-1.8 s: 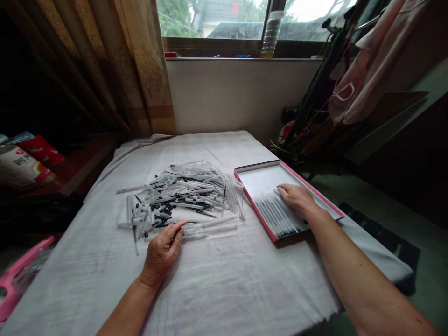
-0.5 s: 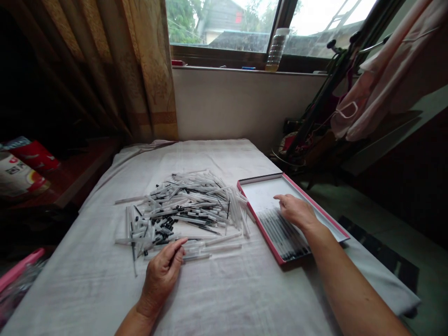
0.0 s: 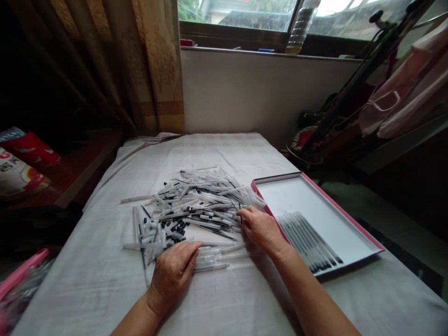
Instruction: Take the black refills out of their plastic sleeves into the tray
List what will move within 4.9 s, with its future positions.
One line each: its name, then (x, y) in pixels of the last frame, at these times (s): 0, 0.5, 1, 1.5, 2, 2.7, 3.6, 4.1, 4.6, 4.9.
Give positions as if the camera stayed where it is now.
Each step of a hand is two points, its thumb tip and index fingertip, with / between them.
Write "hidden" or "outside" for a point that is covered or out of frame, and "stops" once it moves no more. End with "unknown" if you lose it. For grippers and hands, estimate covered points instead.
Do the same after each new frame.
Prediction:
clear pen barrel: hidden hidden hidden (209, 245) (206, 251) (173, 249) (164, 238) (180, 241) (201, 249) (200, 249)
black ink refill: (240, 214) (246, 207) (250, 218) (260, 225) (232, 238) hidden hidden hidden hidden hidden
small black end plug: hidden hidden hidden hidden hidden hidden hidden (195, 225) (216, 234) (214, 242)
left hand: (196, 253)/(203, 244) (197, 251)/(204, 244) (202, 227)/(206, 224) (207, 249)/(209, 244) (204, 256)/(207, 250) (174, 243)/(175, 239) (168, 242)/(169, 239) (181, 247)/(182, 242) (197, 258)/(202, 247) (197, 258)/(202, 247)
right hand: (243, 219)/(236, 216) (247, 216)/(243, 213) (249, 220)/(244, 213) (255, 223)/(244, 226) (244, 227)/(234, 233) (229, 235)/(223, 237) (183, 233)/(184, 230) (194, 225)/(193, 224) (217, 231)/(216, 231) (214, 239)/(213, 237)

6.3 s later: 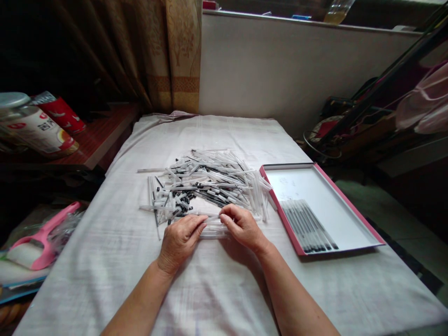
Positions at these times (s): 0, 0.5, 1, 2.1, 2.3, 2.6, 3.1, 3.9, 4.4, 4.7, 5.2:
clear pen barrel: (209, 218) (209, 219) (210, 219) (211, 219) (211, 219) (211, 219) (208, 210) (183, 213) (195, 216) (206, 219) (212, 219)
small black end plug: (220, 217) (219, 217) (219, 217) (221, 218) hidden hidden hidden (195, 234) hidden hidden hidden
left hand: (204, 226)/(210, 219) (204, 225)/(208, 219) (205, 226)/(208, 220) (205, 225)/(208, 220) (206, 225)/(209, 220) (205, 224)/(208, 219) (202, 218)/(201, 207) (181, 204)/(186, 200) (199, 217)/(203, 211) (206, 224)/(212, 214) (210, 228)/(214, 217)
right hand: (221, 216)/(221, 221) (221, 216)/(220, 220) (222, 218)/(220, 222) (223, 218)/(222, 224) (223, 217)/(223, 226) (221, 217)/(224, 229) (229, 206)/(229, 224) (216, 209)/(219, 218) (225, 199)/(220, 191) (226, 207)/(229, 205) (223, 215)/(223, 211)

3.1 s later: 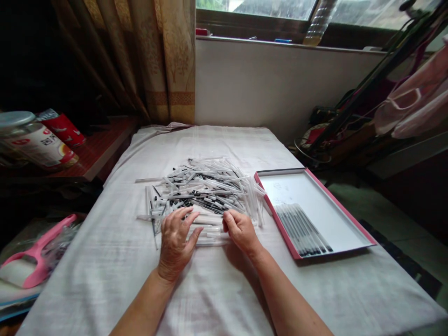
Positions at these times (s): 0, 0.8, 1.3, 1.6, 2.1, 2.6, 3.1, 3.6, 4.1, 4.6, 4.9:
clear pen barrel: (204, 217) (180, 221) (192, 223) (203, 226) (209, 225) (213, 232) (215, 233) (224, 218) (319, 202) (319, 220) (317, 225)
small black end plug: hidden (193, 241) hidden hidden hidden hidden hidden hidden (324, 222) hidden hidden
clear pen cap: hidden hidden hidden (223, 216) (220, 221) (221, 230) (222, 231) (237, 210) (316, 184) (307, 204) (308, 209)
left hand: (199, 225)/(198, 214) (178, 212)/(184, 208) (196, 224)/(200, 219) (204, 231)/(209, 221) (207, 235)/(211, 224) (210, 239)/(213, 233) (211, 239)/(214, 233) (209, 231)/(212, 222) (201, 227)/(205, 215) stops
right hand: (225, 212)/(226, 230) (212, 216)/(216, 225) (222, 206)/(216, 198) (222, 214)/(226, 211) (219, 221)/(220, 217) (224, 234)/(220, 235) (222, 234)/(220, 236) (231, 213)/(229, 214) (312, 190)/(310, 190) (312, 209)/(310, 206) (309, 210)/(305, 207)

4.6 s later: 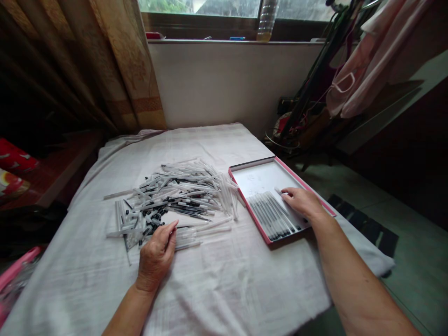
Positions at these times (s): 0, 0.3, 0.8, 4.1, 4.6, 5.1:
thin-framed eyeglasses: hidden hidden hidden hidden (49, 158) (46, 170)

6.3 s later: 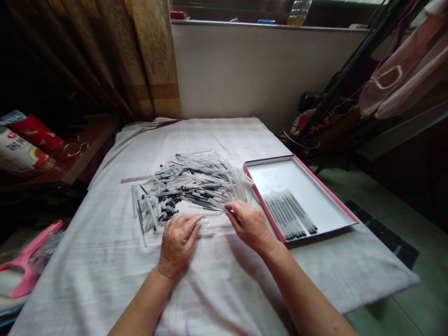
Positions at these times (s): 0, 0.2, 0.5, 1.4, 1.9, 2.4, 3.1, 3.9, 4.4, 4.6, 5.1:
clear pen barrel: (199, 220) (197, 219) (171, 216) (185, 218) (187, 218) (188, 219) (150, 210) (178, 215) (196, 222) stops
black ink refill: hidden hidden hidden (221, 202) (211, 200) (203, 205) hidden hidden hidden hidden hidden
small black end plug: hidden hidden hidden hidden hidden hidden (182, 199) (191, 205) (206, 213) (203, 214) (206, 216)
left hand: (199, 225)/(202, 217) (200, 222)/(203, 219) (174, 217)/(180, 215) (185, 222)/(188, 215) (186, 223)/(189, 218) (187, 224)/(190, 219) (155, 213)/(161, 211) (178, 221)/(181, 215) (193, 229)/(197, 222) stops
right hand: (227, 212)/(223, 212) (205, 226)/(203, 227) (215, 212)/(213, 214) (221, 201)/(217, 198) (216, 196)/(214, 199) (209, 199)/(208, 202) (184, 200)/(181, 200) (194, 205)/(190, 202) (205, 215)/(204, 212) (206, 217)/(203, 213) (207, 218)/(204, 216)

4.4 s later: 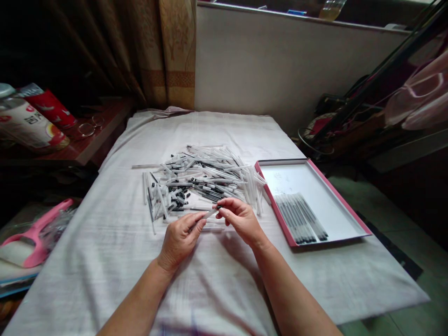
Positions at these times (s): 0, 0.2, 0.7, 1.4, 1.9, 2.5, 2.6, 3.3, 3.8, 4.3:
small black end plug: (218, 206) (215, 207) (218, 209) (226, 205) (231, 204) (224, 207) (221, 208) (217, 208) (216, 210) hidden
right hand: (218, 209)/(217, 205) (218, 211)/(215, 207) (219, 212)/(216, 210) (227, 204)/(226, 205) (232, 206)/(232, 203) (223, 205)/(224, 205) (220, 207)/(222, 207) (218, 210)/(217, 206) (218, 213)/(215, 210) (218, 213)/(225, 226)

